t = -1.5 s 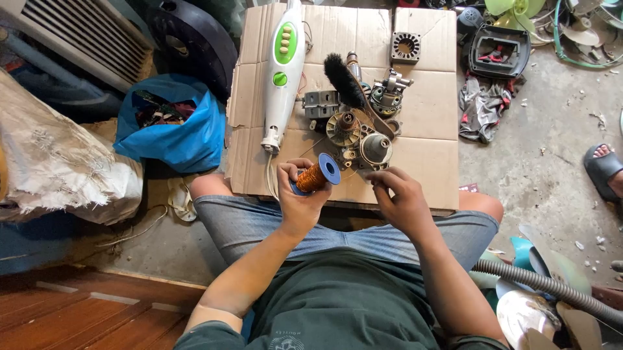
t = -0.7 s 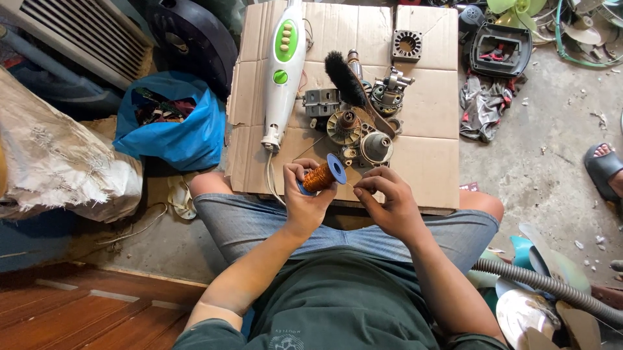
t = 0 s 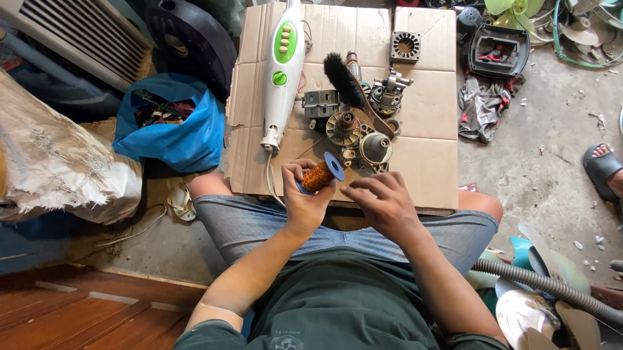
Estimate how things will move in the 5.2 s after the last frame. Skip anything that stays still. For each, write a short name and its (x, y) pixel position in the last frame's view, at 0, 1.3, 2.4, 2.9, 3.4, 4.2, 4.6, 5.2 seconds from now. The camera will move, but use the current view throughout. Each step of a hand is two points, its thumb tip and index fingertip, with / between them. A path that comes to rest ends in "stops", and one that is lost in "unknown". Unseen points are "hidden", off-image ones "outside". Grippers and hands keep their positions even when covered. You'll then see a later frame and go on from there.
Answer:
right hand: (355, 191)/(344, 190) (360, 195)/(355, 201) (372, 190)/(369, 185) (399, 171)/(391, 169) (383, 175)/(383, 168) (381, 175)/(376, 169) (385, 172)/(380, 168) (397, 176)/(400, 168)

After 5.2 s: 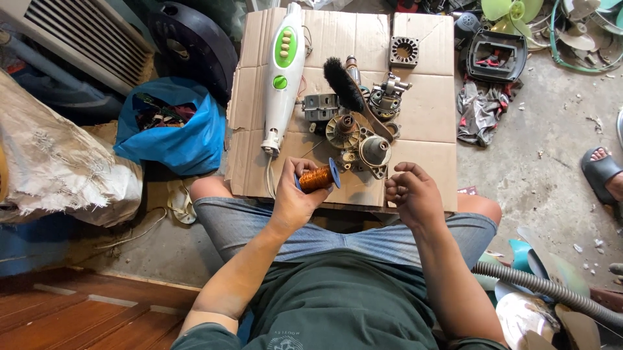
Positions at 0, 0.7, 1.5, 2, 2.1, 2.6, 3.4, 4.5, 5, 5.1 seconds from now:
blue spool of copper wire: (316, 179) (310, 173) (301, 168) (301, 168) (302, 168) (304, 169) (336, 187) (345, 214) stops
left hand: (334, 189)/(301, 176) (335, 185)/(298, 170) (322, 177)/(285, 166) (322, 177)/(286, 165) (322, 177)/(286, 166) (323, 179)/(287, 165) (338, 192)/(328, 182) (337, 212)/(334, 201) (341, 217)/(339, 200) (338, 217)/(341, 199)
right hand: (398, 175)/(400, 167) (371, 194)/(367, 180) (380, 192)/(380, 189) (385, 195)/(383, 193) (384, 189)/(384, 188) (396, 183)/(391, 159) (357, 202)/(354, 198) (361, 196)/(358, 199) (364, 200)/(360, 198) (365, 201)/(355, 199)

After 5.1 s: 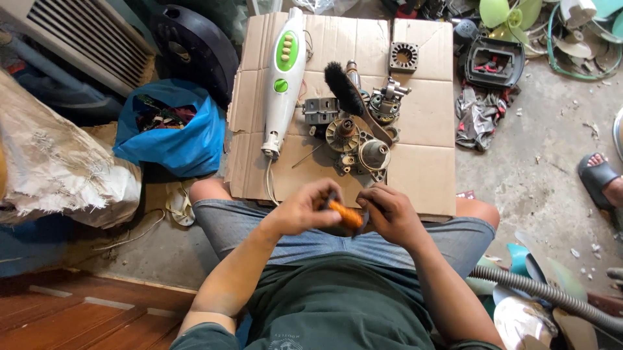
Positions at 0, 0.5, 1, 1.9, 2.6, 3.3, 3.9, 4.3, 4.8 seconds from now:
blue spool of copper wire: (346, 214) (342, 205) (333, 190) (329, 209) (338, 217) (335, 213) (327, 205) (332, 206) (315, 189)
left hand: (338, 217)/(342, 199) (346, 210)/(336, 195) (336, 193)/(322, 182) (337, 196)/(339, 194) (347, 204)/(350, 199) (345, 199)/(343, 199) (331, 190)/(331, 193) (337, 190)/(337, 192) (316, 174)/(318, 176)
right hand: (365, 202)/(356, 199) (356, 199)/(355, 199) (355, 207)/(355, 205) (379, 190)/(365, 179) (357, 194)/(366, 197) (365, 195)/(365, 193) (427, 170)/(413, 182) (357, 197)/(361, 185) (401, 183)/(391, 181)

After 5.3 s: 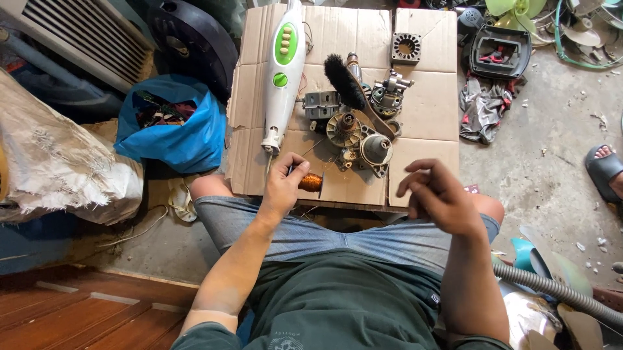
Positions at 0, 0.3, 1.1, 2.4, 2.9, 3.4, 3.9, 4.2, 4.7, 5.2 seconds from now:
blue spool of copper wire: (308, 182) (311, 182) (310, 183) (307, 181) (302, 176) (304, 178) (302, 174) (301, 172) (291, 164) (300, 174)
left hand: (308, 166)/(311, 168) (313, 167)/(314, 169) (311, 168)/(312, 170) (308, 166)/(309, 167) (301, 160)/(303, 162) (303, 161)/(305, 163) (301, 158)/(303, 160) (299, 158)/(301, 159) (285, 150)/(287, 150) (298, 159)/(298, 160)
right hand: (417, 186)/(411, 170) (397, 199)/(391, 180) (448, 174)/(440, 175) (468, 169)/(452, 168) (416, 193)/(405, 182) (433, 175)/(438, 160) (407, 166)/(407, 167) (470, 185)/(465, 203) (407, 195)/(411, 200) (463, 168)/(481, 134)

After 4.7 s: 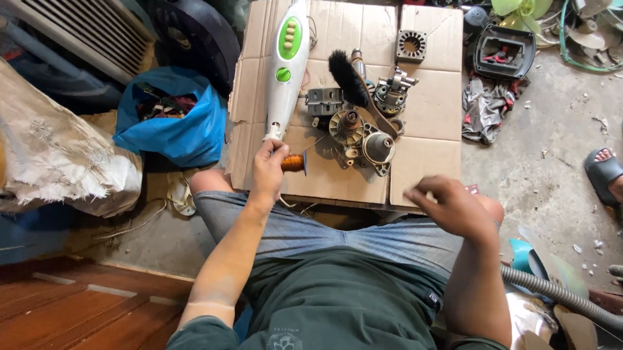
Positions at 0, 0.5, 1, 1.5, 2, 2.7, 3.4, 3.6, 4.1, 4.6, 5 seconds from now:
blue spool of copper wire: (291, 162) (300, 172) (294, 165) (299, 169) (302, 172) (319, 198) (324, 195) (324, 192) (327, 194) (331, 200) (329, 199)
left hand: (286, 148)/(288, 148) (298, 157)/(299, 158) (288, 151)/(289, 151) (295, 153)/(297, 156) (296, 157)/(299, 159) (321, 185)/(322, 185) (327, 179)/(328, 180) (325, 174)/(326, 177) (329, 176)/(329, 180) (336, 183)/(334, 186) (332, 181)/(332, 185)
right hand: (408, 194)/(412, 200) (465, 169)/(484, 134) (410, 223)/(426, 227) (526, 177)/(501, 180) (454, 162)/(496, 124) (473, 147)/(510, 133) (390, 202)/(395, 166) (375, 221)/(398, 166) (395, 193)/(397, 149) (354, 183)/(355, 177) (360, 181)/(353, 175)

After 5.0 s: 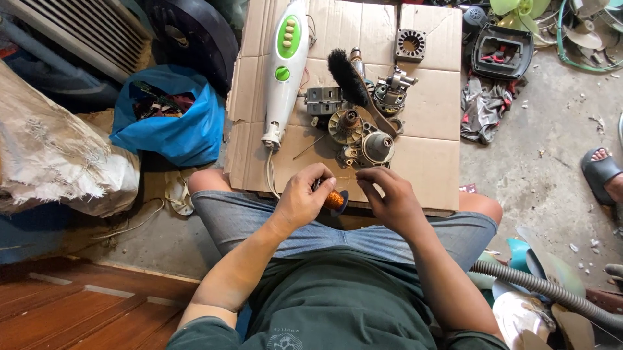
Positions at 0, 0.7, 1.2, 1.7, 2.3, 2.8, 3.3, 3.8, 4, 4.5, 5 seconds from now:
blue spool of copper wire: (331, 198) (330, 197) (329, 196) (331, 199) (332, 202) (330, 203) (332, 204) (334, 208) stops
left hand: (334, 181)/(333, 185) (334, 179)/(333, 183) (332, 179)/(332, 182) (336, 184)/(335, 185) (338, 188)/(336, 190) (335, 188)/(332, 190) (338, 189)/(336, 191) (340, 194)/(337, 195) (338, 194)/(335, 195) (340, 194)/(340, 193) (343, 198)/(344, 196)
right hand: (362, 181)/(356, 175) (356, 187)/(366, 177) (363, 185)/(358, 181) (357, 197)/(366, 186) (383, 172)/(372, 172) (413, 168)/(409, 160) (355, 189)/(361, 181) (359, 190)/(354, 188) (360, 190)/(357, 187) (369, 194)/(355, 198) (374, 187)/(365, 188)

